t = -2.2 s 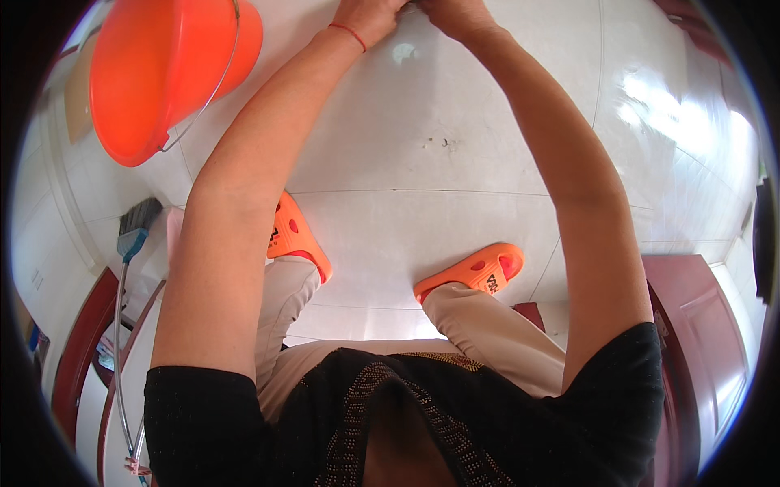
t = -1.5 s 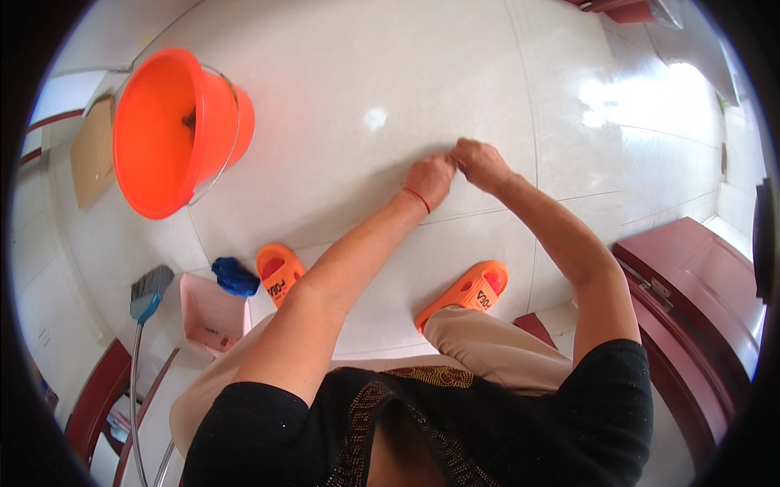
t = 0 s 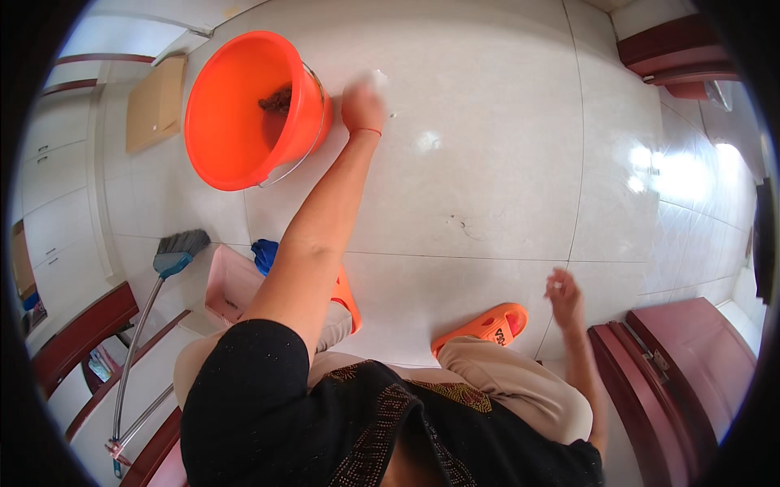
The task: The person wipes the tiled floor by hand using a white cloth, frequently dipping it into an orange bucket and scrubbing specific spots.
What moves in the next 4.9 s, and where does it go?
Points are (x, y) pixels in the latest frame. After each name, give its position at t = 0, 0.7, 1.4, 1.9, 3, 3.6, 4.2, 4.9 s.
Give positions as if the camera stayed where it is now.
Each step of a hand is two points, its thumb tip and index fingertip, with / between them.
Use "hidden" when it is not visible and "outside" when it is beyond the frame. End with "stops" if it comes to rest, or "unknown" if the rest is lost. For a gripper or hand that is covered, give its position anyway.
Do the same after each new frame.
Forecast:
small white cloth: (377, 82) (422, 62) (529, 211) (449, 169) (465, 211) (403, 208) (256, 177) (466, 217)
left hand: (371, 94)/(372, 86) (419, 69)/(418, 64) (519, 207)/(522, 207) (439, 171)/(437, 173) (457, 205)/(459, 200) (395, 217)/(393, 212) (246, 175)/(244, 172) (447, 213)/(449, 206)
right hand: (550, 284)/(554, 271) (520, 321)/(520, 323) (521, 315)/(519, 320) (524, 314)/(523, 318) (529, 315)/(529, 321) (530, 311)/(530, 316) (532, 310)/(532, 315) (528, 315)/(528, 319)

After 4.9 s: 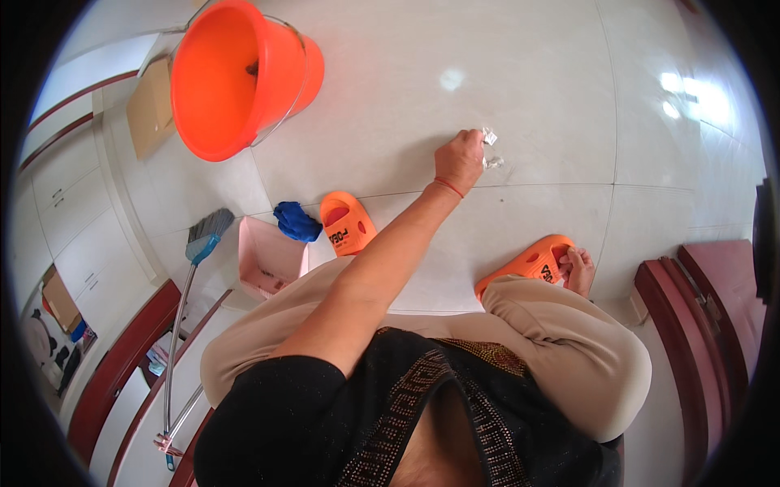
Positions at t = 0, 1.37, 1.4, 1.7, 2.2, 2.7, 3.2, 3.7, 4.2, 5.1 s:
small white cloth: (489, 141) (501, 95) (493, 88) (409, 14) (577, 129) (575, 174) (603, 208) (606, 201) (617, 206) (597, 168)
left hand: (467, 139)/(468, 132) (477, 85)/(480, 80) (479, 86)/(483, 80) (404, 19)/(401, 18) (568, 124)/(572, 125) (565, 176)/(570, 165) (577, 188)/(585, 155) (454, 93)/(454, 86) (444, 95)/(445, 91) (447, 88)/(447, 82)
right hand: (573, 248)/(573, 253) (571, 247)/(569, 254) (571, 246)/(569, 254) (570, 248)/(568, 256) (576, 248)/(571, 253) (578, 168)/(575, 167) (612, 235)/(617, 231) (606, 215)/(608, 213) (618, 225)/(620, 222) (578, 167)/(580, 172)

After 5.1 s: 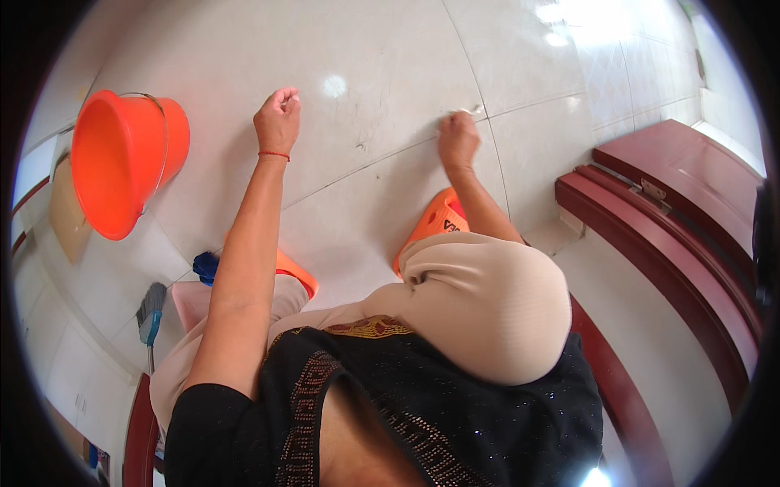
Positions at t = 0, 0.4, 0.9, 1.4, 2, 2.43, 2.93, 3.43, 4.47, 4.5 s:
small white cloth: (468, 112) (416, 58) (437, 65) (395, 29) (309, 47) hidden hidden hidden (364, 134) (373, 129)
left hand: (293, 97)/(293, 92) (281, 82)/(283, 76) (414, 64)/(427, 52) (384, 26)/(388, 29) (301, 49)/(307, 48) (350, 116)/(353, 117) (404, 58)/(406, 63) (386, 65)/(390, 66) (348, 115)/(349, 113) (346, 119)/(348, 117)
right hand: (448, 119)/(452, 122) (425, 75)/(428, 75) (444, 87)/(449, 77) (401, 34)/(396, 32) (326, 42)/(313, 46) (370, 102)/(357, 106) (422, 57)/(416, 58) (413, 75)/(408, 75) (384, 133)/(380, 131) (387, 135)/(383, 131)

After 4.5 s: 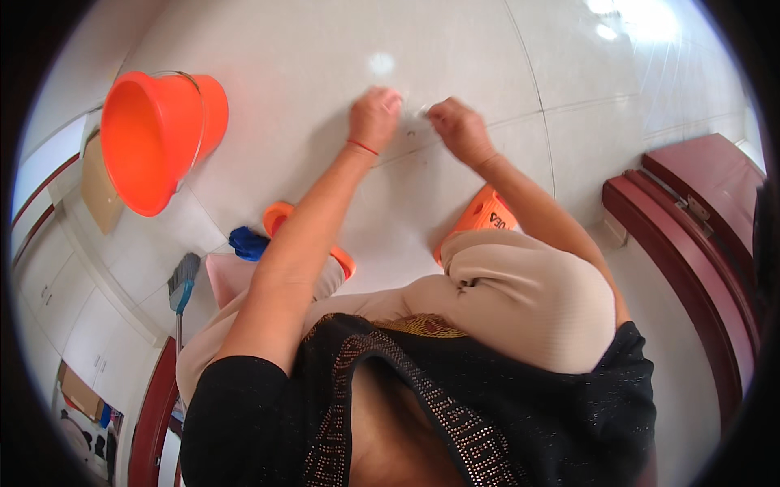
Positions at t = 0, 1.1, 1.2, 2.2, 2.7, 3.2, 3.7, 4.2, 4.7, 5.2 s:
small white cloth: (423, 112) (482, 100) (499, 100) (413, 101) (448, 86) (421, 115) (428, 120) (424, 128) (438, 125) (429, 130)
left hand: (395, 100)/(396, 97) (349, 119)/(350, 118) (345, 124)/(345, 123) (394, 134)/(396, 135) (401, 132)/(404, 135) (395, 135)/(394, 113) (418, 116)/(419, 113) (423, 134)/(420, 130) (432, 132)/(428, 122) (417, 136)/(420, 130)
right hand: (437, 119)/(433, 115) (478, 110)/(484, 111) (500, 108)/(505, 109) (431, 104)/(420, 99) (459, 93)/(458, 93) (423, 136)/(431, 117) (433, 130)/(437, 119) (432, 125)/(429, 122) (520, 136)/(514, 121) (517, 195)/(513, 187)

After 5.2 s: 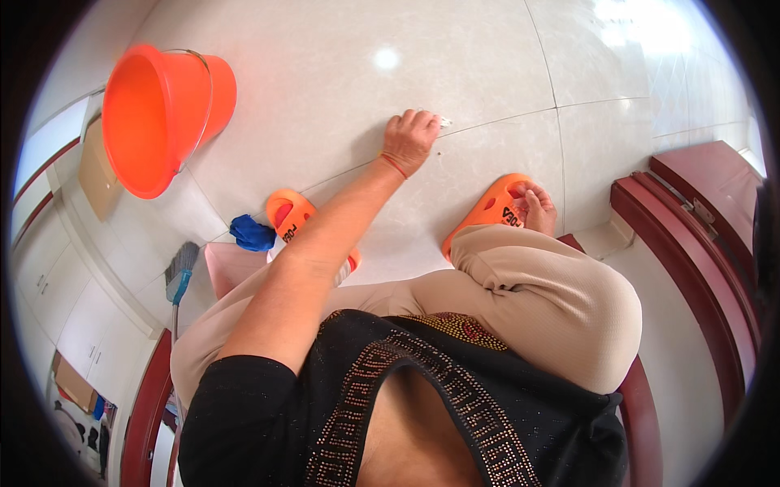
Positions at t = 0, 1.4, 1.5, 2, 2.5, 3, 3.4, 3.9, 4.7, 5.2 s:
small white cloth: (444, 122) (439, 89) (360, 57) (495, 100) (486, 99) (576, 152) (471, 95) (589, 115) (471, 102) (553, 141)
left hand: (431, 126)/(435, 121) (434, 93)/(427, 92) (364, 60)/(355, 63) (488, 104)/(484, 100) (330, 186)/(347, 159) (151, 291)/(143, 248) (184, 292)/(172, 243) (163, 344)/(146, 300) (157, 374)/(142, 326) (202, 301)/(209, 269)
right hand: (528, 191)/(524, 184) (529, 191)/(523, 189) (527, 190)/(521, 188) (519, 188)/(516, 184) (500, 106)/(491, 97) (572, 153)/(573, 154) (486, 107)/(488, 109) (588, 123)/(591, 125) (474, 112)/(478, 113) (556, 141)/(557, 144)

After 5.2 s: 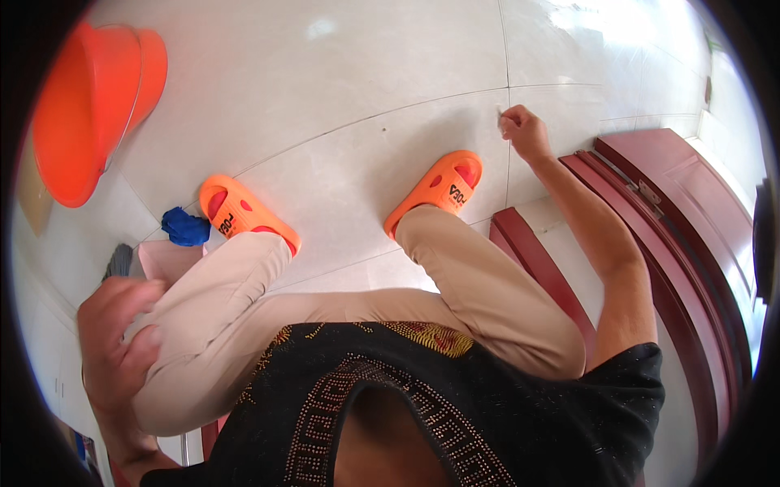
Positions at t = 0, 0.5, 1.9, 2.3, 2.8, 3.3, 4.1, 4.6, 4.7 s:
small white cloth: (501, 118) (404, 78) (271, 106) (317, 56) (424, 21) (447, 131) (406, 42) (400, 23) (360, 60)
left hand: (151, 334)/(150, 293) (133, 240)/(146, 196) (151, 285)/(147, 231) (158, 290)/(150, 239) (152, 294)/(149, 244) (152, 295)/(146, 241) (155, 302)/(152, 251) (154, 307)/(144, 260) (155, 304)/(145, 258)
right hand: (504, 118)/(504, 120) (412, 86)/(415, 90) (288, 110)/(289, 113) (325, 63)/(327, 68) (429, 26)/(434, 31) (461, 133)/(452, 127) (415, 47)/(411, 44) (410, 30)/(409, 30) (374, 63)/(369, 63)

